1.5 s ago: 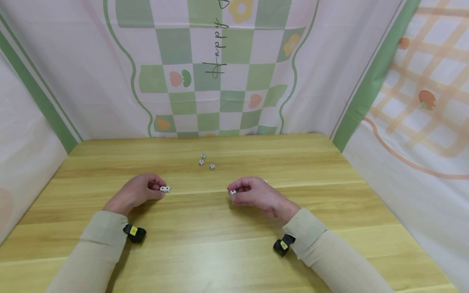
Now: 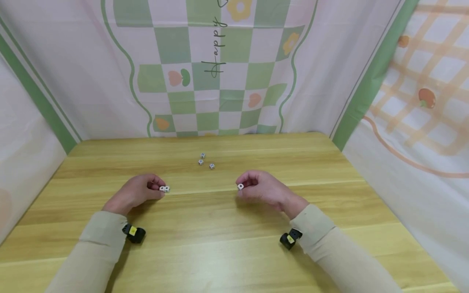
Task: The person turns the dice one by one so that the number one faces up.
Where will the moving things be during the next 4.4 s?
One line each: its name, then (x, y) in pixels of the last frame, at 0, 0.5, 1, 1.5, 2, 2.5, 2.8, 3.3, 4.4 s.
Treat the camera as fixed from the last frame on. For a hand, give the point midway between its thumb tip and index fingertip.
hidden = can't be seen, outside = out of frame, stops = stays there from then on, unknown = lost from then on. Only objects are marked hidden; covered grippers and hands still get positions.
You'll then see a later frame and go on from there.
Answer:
small white die: (240, 186) (258, 175) (272, 172) (276, 174) (272, 180) (268, 181) stops
right hand: (248, 189) (266, 178) (279, 174) (284, 176) (280, 183) stops

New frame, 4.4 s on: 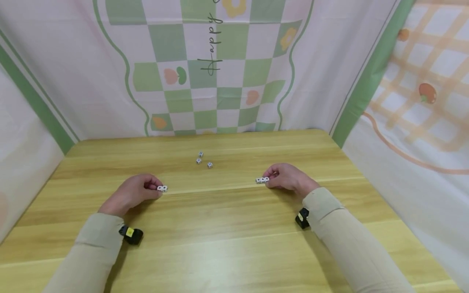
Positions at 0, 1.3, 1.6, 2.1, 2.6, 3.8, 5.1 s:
left hand: (173, 191) (174, 191) (173, 191) (174, 180) (194, 173) (222, 164) (223, 170)

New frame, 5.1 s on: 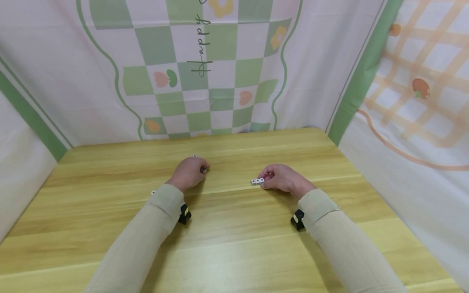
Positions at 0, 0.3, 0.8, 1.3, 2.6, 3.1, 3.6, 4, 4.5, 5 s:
small white die: (204, 171) (205, 172) (206, 174) (207, 175) (204, 185) stops
left hand: (217, 172) (216, 173) (217, 176) (219, 176) (217, 185) (217, 186) stops

